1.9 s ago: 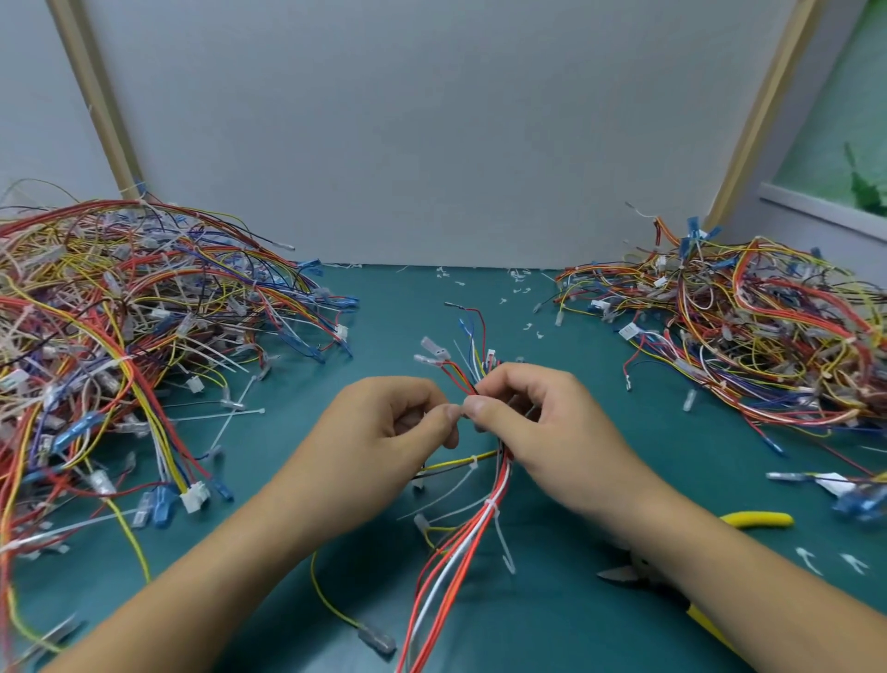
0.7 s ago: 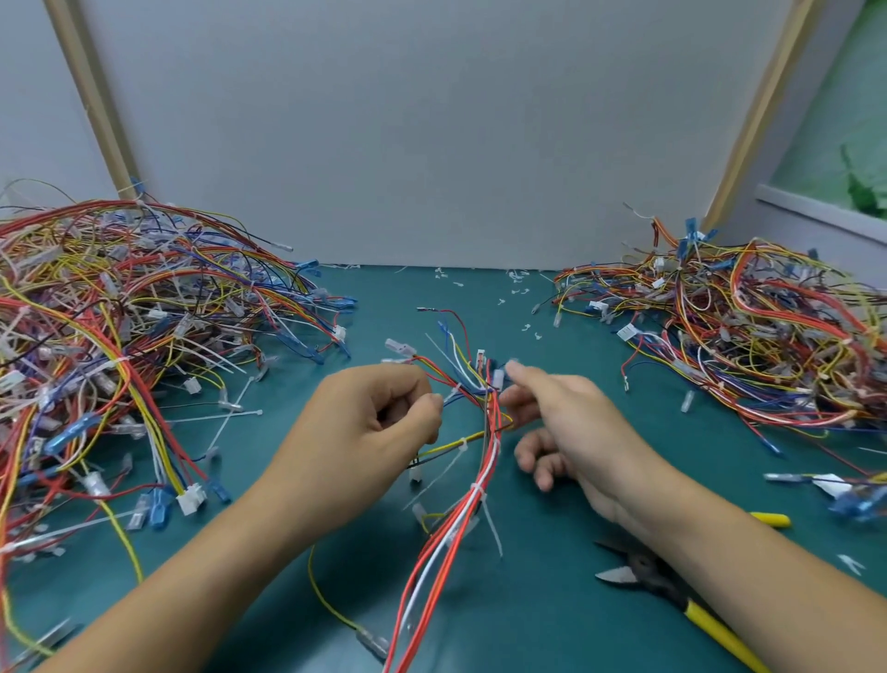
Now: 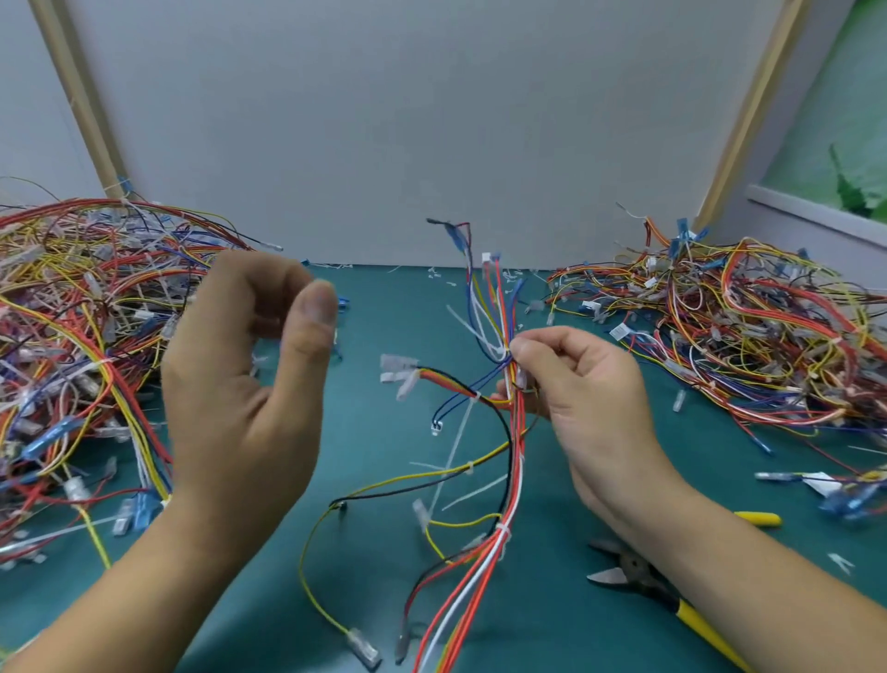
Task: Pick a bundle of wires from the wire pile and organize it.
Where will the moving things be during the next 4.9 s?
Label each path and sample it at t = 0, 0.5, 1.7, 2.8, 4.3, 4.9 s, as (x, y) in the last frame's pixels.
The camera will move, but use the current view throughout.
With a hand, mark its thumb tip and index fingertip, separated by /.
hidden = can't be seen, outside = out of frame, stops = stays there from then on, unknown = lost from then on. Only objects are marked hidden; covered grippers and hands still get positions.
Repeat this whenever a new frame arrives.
multicolored wire bundle with zip ties: (514, 458) (517, 466) (510, 482) (508, 483) (514, 447) (437, 419)
left hand: (312, 289)/(321, 311) (453, 405)/(458, 393) (452, 443)/(442, 450) (438, 421)/(440, 431) (514, 555)/(432, 498) (452, 432)/(420, 452)
right hand: (513, 346)/(509, 351) (487, 364)/(488, 366) (459, 431)/(455, 440) (460, 417)/(473, 432) (498, 356)/(503, 361) (470, 379)/(475, 321)

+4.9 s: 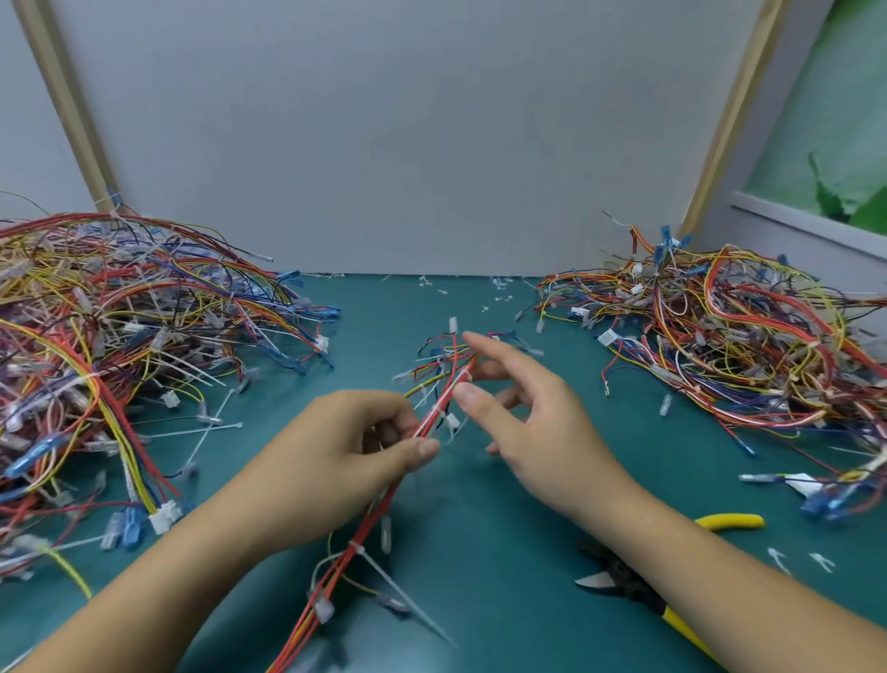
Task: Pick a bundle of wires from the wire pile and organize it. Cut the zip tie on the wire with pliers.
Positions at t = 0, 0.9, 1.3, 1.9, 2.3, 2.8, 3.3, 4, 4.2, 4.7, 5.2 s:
multicolored wire bundle with zip ties: (427, 427) (466, 415) (460, 414) (419, 308) (463, 366) (453, 369) (454, 381) (443, 343) (443, 344) (430, 333) (437, 329)
yellow-handled cutting pliers: (658, 599) (658, 599) (658, 599) (658, 599) (658, 599) (658, 599) (658, 599) (658, 599) (675, 592) (467, 439) (476, 452)
left hand: (442, 440)/(410, 461) (451, 419)/(456, 415) (439, 475)/(429, 478) (396, 376)/(396, 387) (437, 426)/(434, 403) (423, 418)/(419, 387) (412, 428)/(416, 434) (397, 394)/(403, 393) (403, 409)/(409, 395) (394, 392)/(397, 380) (405, 392)/(409, 379)
right hand: (459, 387)/(463, 330) (488, 366)/(495, 384) (509, 336)/(489, 341) (425, 429)/(430, 401) (448, 409)/(437, 408) (434, 427)/(439, 443) (434, 434)/(438, 445) outside/(639, 545) (713, 607)/(673, 579) (507, 436)/(456, 477) (501, 447)/(463, 493)

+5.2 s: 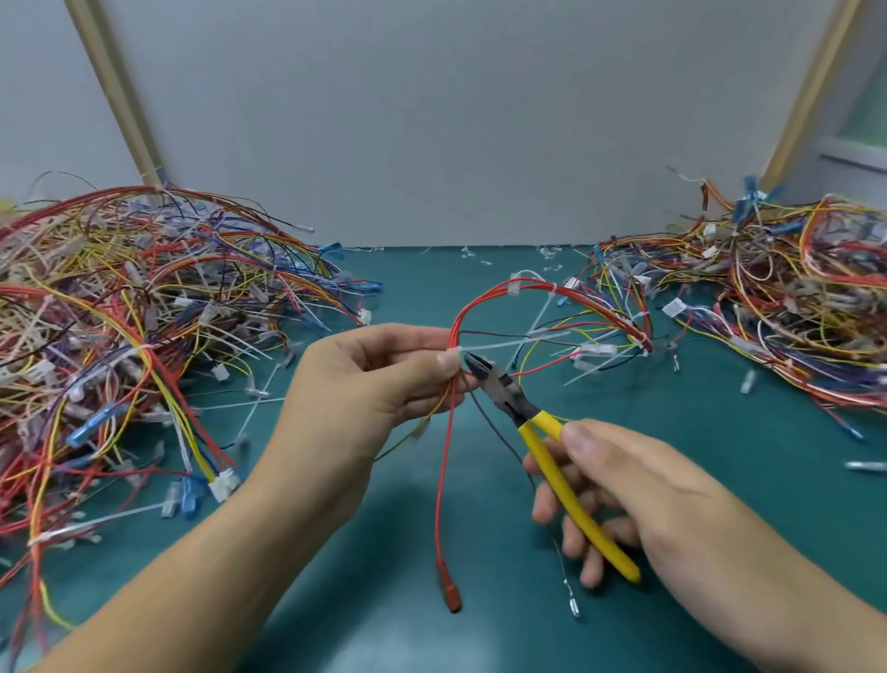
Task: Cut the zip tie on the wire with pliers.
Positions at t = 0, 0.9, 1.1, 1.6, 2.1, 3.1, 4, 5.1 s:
multicolored wire bundle with zip ties: (492, 294) (495, 272) (499, 271) (496, 263) (499, 260) (499, 262) (504, 399) (467, 341)
yellow-handled cutting pliers: (541, 430) (543, 421) (543, 421) (546, 417) (549, 416) (569, 424) (630, 391) (585, 426)
left hand: (458, 364)/(462, 350) (459, 348)/(471, 320) (463, 346)/(474, 321) (457, 344)/(465, 319) (461, 344)/(472, 315) (462, 347)/(477, 321) (473, 431)/(479, 427) (452, 365)/(455, 381)
right hand: (571, 424)/(524, 474) (552, 404)/(481, 454) (554, 406)/(491, 453) (559, 405)/(496, 450) (558, 408)/(487, 455) (566, 409)/(517, 477) (603, 390)/(555, 381) (581, 382)/(502, 464)

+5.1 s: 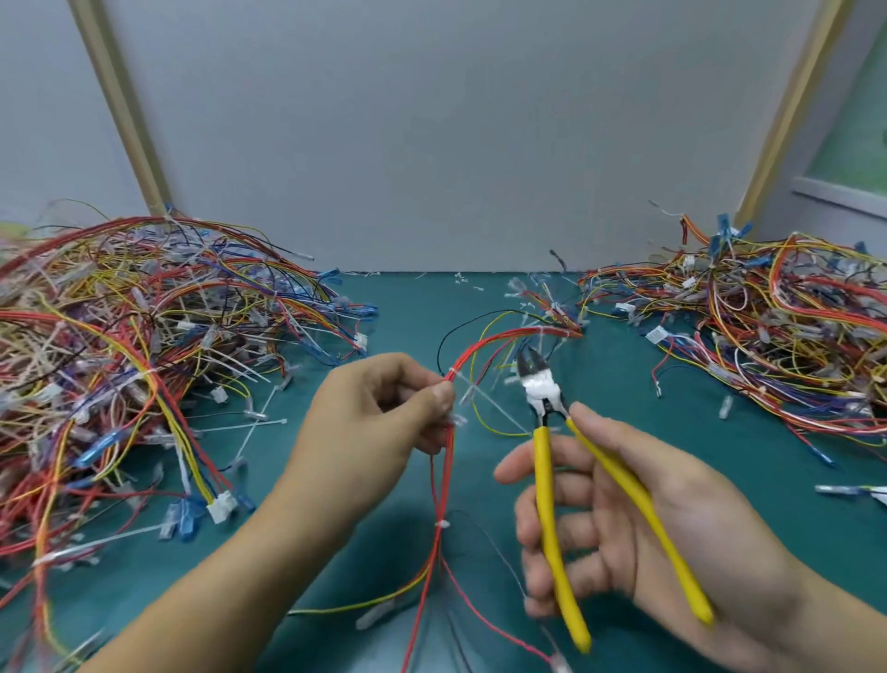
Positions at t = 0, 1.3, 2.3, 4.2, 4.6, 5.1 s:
multicolored wire bundle with zip ties: (457, 368) (487, 380) (498, 389) hidden hidden hidden
yellow-handled cutting pliers: (564, 451) (543, 478) (558, 484) hidden hidden hidden
left hand: (443, 390)/(446, 406) (486, 398)/(477, 418) (494, 407)/(486, 427) unknown
right hand: (561, 409)/(489, 486) (530, 463)/(494, 527) (557, 455)/(513, 528) unknown

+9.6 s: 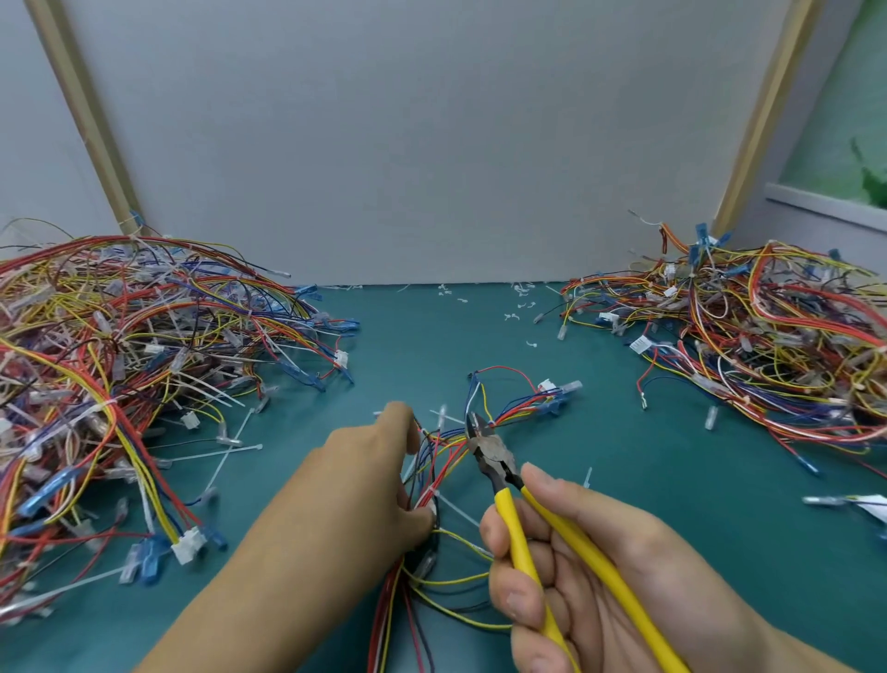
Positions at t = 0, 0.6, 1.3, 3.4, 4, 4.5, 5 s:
multicolored wire bundle with zip ties: hidden hidden hidden hidden (536, 489) (514, 484) (495, 469)
yellow-handled cutting pliers: hidden hidden hidden hidden (583, 446) (569, 441) (593, 412)

